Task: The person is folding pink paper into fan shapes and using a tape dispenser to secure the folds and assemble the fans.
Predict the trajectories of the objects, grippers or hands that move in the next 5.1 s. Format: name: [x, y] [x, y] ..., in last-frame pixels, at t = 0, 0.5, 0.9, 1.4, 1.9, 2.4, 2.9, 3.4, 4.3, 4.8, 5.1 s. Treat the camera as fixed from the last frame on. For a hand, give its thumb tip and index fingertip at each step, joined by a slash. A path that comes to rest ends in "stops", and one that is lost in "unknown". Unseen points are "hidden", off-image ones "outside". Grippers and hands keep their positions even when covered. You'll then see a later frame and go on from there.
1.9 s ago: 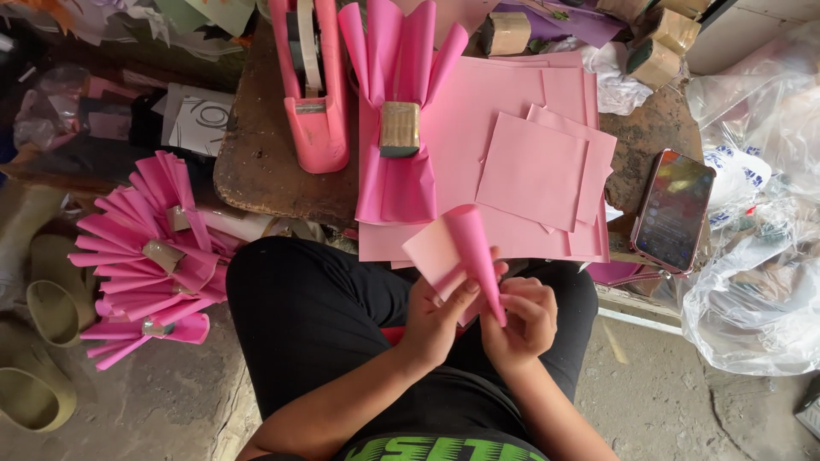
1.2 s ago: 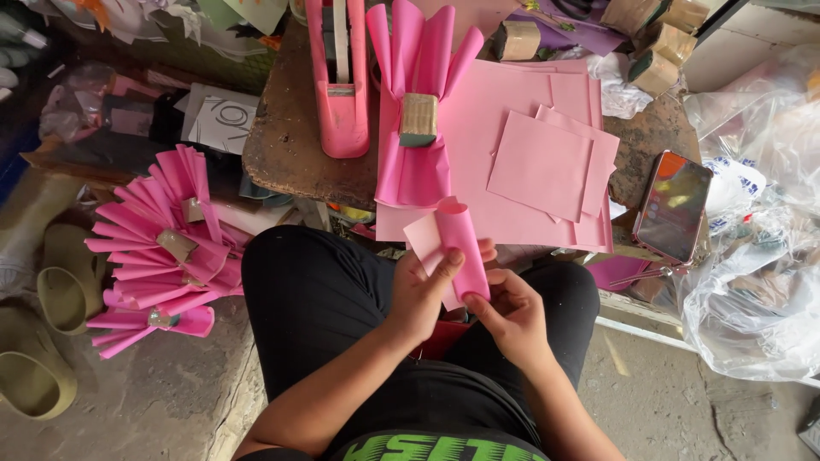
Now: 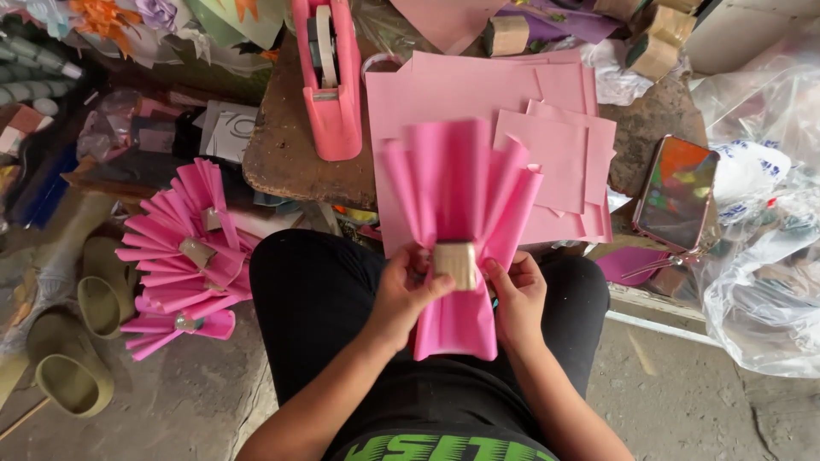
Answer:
pink paper fan with taped foam block: [454, 237] [453, 250] [453, 247] [454, 245] [457, 244] [464, 247] [464, 248] [459, 247] [463, 252] [463, 251] [470, 250]
small pink paper sheet: [511, 224] [501, 225] [497, 219] [495, 219] [499, 214] [506, 220] [511, 221] stops
left hand: [452, 275]/[430, 259] [460, 281]/[434, 258] [459, 279]/[429, 257] [461, 275]/[429, 257] [464, 274]/[433, 255] [467, 279]/[434, 258] [464, 277]/[433, 257] [460, 276]/[430, 256] [461, 277]/[437, 261] [465, 276]/[440, 256] [473, 286]/[441, 261]
right hand: [489, 260]/[497, 262] [477, 264]/[486, 265] [468, 258]/[477, 259] [476, 259]/[474, 257] [475, 255]/[472, 259] [484, 262]/[480, 269] [483, 268]/[484, 266] [482, 271]/[483, 266] [484, 262]/[489, 256] [490, 262]/[496, 259] [485, 267]/[489, 262]

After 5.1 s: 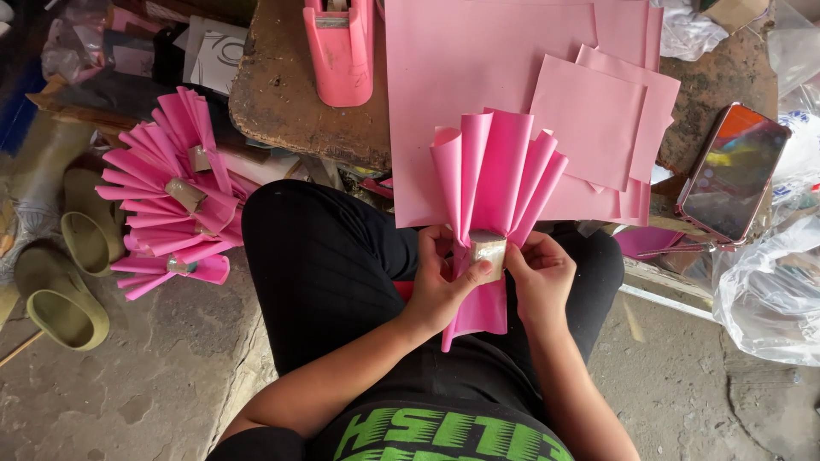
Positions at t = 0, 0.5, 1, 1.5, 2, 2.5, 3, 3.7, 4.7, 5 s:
pink paper fan with taped foam block: [487, 224] [485, 224] [486, 222] [443, 215] [360, 297] [308, 271] [295, 195] [276, 188] [263, 171] [253, 179]
small pink paper sheet: [538, 200] [537, 200] [548, 200] [518, 177] [398, 218] [284, 204] [286, 136] [269, 115] [278, 71] [272, 86]
left hand: [489, 267]/[454, 234] [485, 262]/[451, 232] [488, 267]/[453, 232] [475, 281]/[425, 228] [307, 278]/[373, 223] outside/[148, 139] [364, 5]/outside [334, 274]/[353, 291] [309, 217]/[302, 200] [233, 199]/[225, 184]
right hand: [502, 245]/[508, 239] [503, 243]/[504, 240] [505, 248]/[506, 248] [447, 290]/[495, 247] [404, 334]/[421, 298] [367, 288]/[345, 252] [350, 221]/[335, 186] [327, 221]/[328, 185] [321, 244]/[338, 178] [317, 250]/[332, 183]

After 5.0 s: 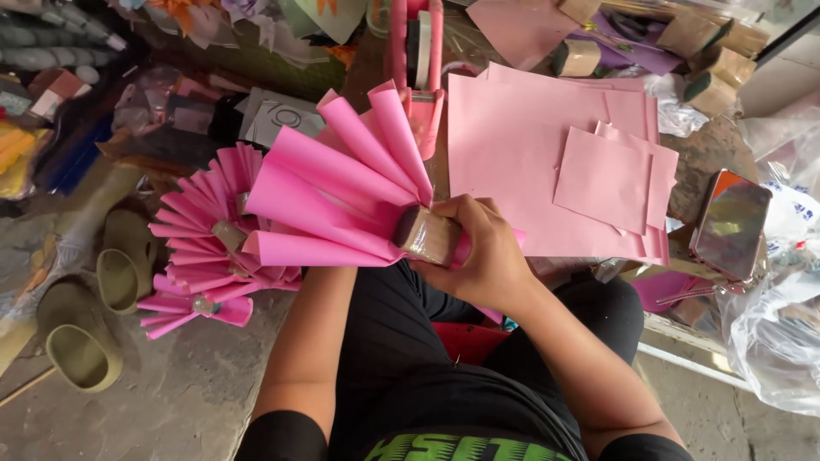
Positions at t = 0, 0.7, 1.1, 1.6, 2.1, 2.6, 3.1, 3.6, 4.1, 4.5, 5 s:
pink paper fan with taped foam block: [372, 207] [466, 192] [783, 224] [744, 217] [749, 218] [706, 221] [644, 238] [512, 125] stops
small pink paper sheet: [400, 138] [538, 128] [810, 198] outside [818, 226] [788, 230] [692, 273] [566, 110] stops
small pink paper sheet: [602, 179] [602, 179] [602, 179] [602, 179] [602, 179] [602, 179] [602, 179] [602, 179] [621, 181] [615, 178] [601, 214]
left hand: [338, 227]/[333, 215] [468, 210]/[465, 201] [617, 251]/[601, 255] [707, 285]/[691, 285] [697, 283]/[687, 271] [672, 328]/[637, 260] [608, 283]/[592, 229] [523, 124]/[491, 112] [601, 217]/[606, 194] [613, 201]/[591, 165] [578, 219]/[587, 211]
right hand: [416, 269]/[436, 213] [519, 304]/[541, 235] [753, 323]/[770, 295] [673, 276]/[743, 278] [683, 265]/[747, 279] [634, 266]/[716, 278] [686, 281]/[717, 238] [598, 225]/[605, 215] [613, 230]/[619, 229] [644, 221]/[654, 221] [617, 271]/[666, 260]

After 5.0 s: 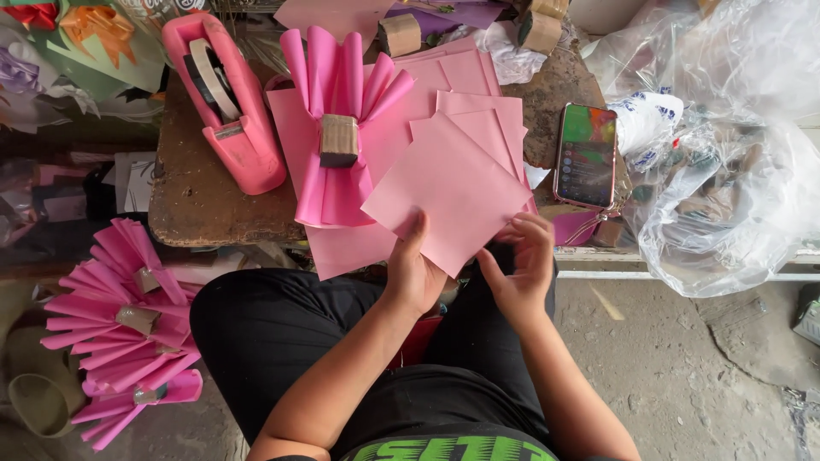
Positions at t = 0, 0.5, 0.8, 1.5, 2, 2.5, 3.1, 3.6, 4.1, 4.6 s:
small pink paper sheet: [447, 195] [430, 215] [442, 215] [433, 240] [450, 252] [424, 283] [445, 258] [468, 235] [462, 240] [351, 259]
left hand: [425, 208]/[437, 195] [402, 221]/[425, 206] [408, 255]/[420, 221] [457, 251]/[424, 228] [459, 260]/[442, 239] [461, 276]/[437, 238] [471, 284]/[458, 263] [480, 288]/[472, 289] [471, 283]/[461, 286] [385, 292]/[383, 287]
right hand: [478, 246]/[516, 221] [459, 275]/[446, 267] [483, 251]/[476, 261] [491, 277]/[502, 267] [485, 295]/[472, 290] [477, 283]/[485, 292] [474, 283]/[485, 273] [472, 271]/[481, 270] [468, 275]/[481, 275] [393, 142]/[408, 154]

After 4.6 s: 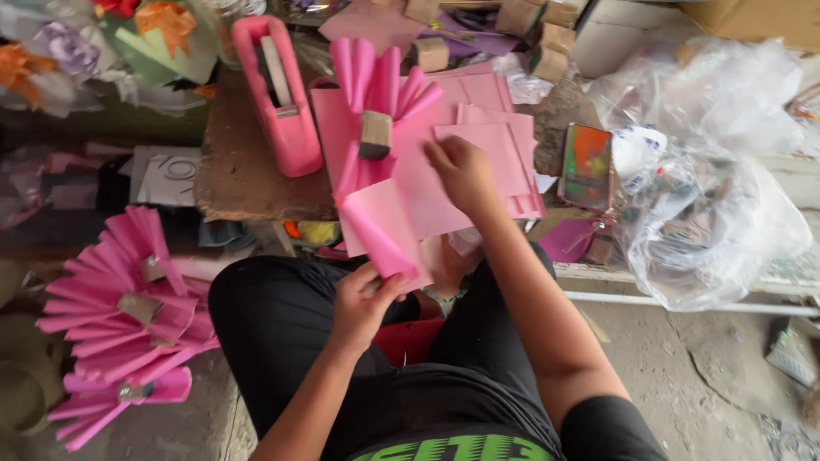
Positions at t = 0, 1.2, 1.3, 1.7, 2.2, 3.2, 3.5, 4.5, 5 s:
pink paper fan with taped foam block: [375, 122] [467, 238] [454, 242] [444, 245] [443, 239] [457, 237] [456, 236] [454, 216] [442, 214]
small pink paper sheet: [420, 102] [525, 214] [506, 215] [501, 224] [500, 225] [520, 242] [522, 246] [522, 230] [507, 222]
small pink paper sheet: [386, 236] [398, 230] [394, 224] [393, 228] [394, 222] [402, 231] [393, 237] [393, 208] [380, 204]
left hand: [408, 275]/[405, 272] [417, 266]/[412, 260] [425, 264]/[424, 258] [415, 269]/[419, 262] [421, 269]/[415, 262] [429, 273]/[423, 265] [425, 275]/[416, 267] [424, 267]/[418, 253] [421, 271]/[409, 259]
right hand: [424, 141]/[434, 155] [463, 261]/[457, 255] [446, 267]/[446, 256] [435, 268]/[439, 259] [431, 270]/[443, 253] [438, 283]/[446, 251] [440, 287]/[447, 253] [434, 266]/[447, 235] [425, 263]/[433, 239]

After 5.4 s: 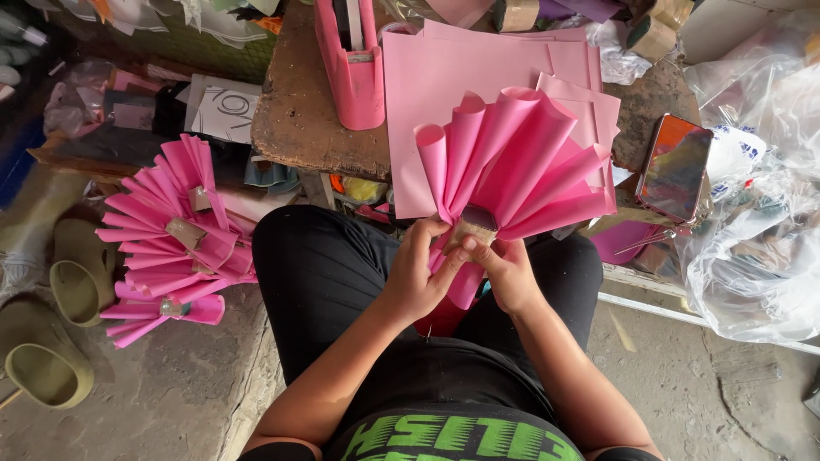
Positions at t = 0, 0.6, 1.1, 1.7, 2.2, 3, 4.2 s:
pink paper fan with taped foam block: [497, 190] [487, 225] [404, 198] [456, 97] [450, 124] [437, 129] [427, 197]
small pink paper sheet: [561, 214] [532, 250] [454, 241] [479, 199] [502, 162] [492, 186] [454, 254]
small pink paper sheet: [433, 168] [458, 184] [402, 136] [410, 96] [418, 60] [392, 61] hidden
left hand: [465, 251]/[450, 233] [452, 277]/[442, 256] [372, 223]/[362, 199] [377, 170]/[373, 136] [408, 168]/[394, 141] [390, 175]/[388, 156] [378, 249]/[365, 224]
right hand: [461, 239]/[467, 219] [547, 222]/[586, 176] [417, 138]/[422, 127] [325, 107]/[351, 125] [464, 219]/[451, 233] [432, 164]/[440, 155] [340, 126]/[352, 140]

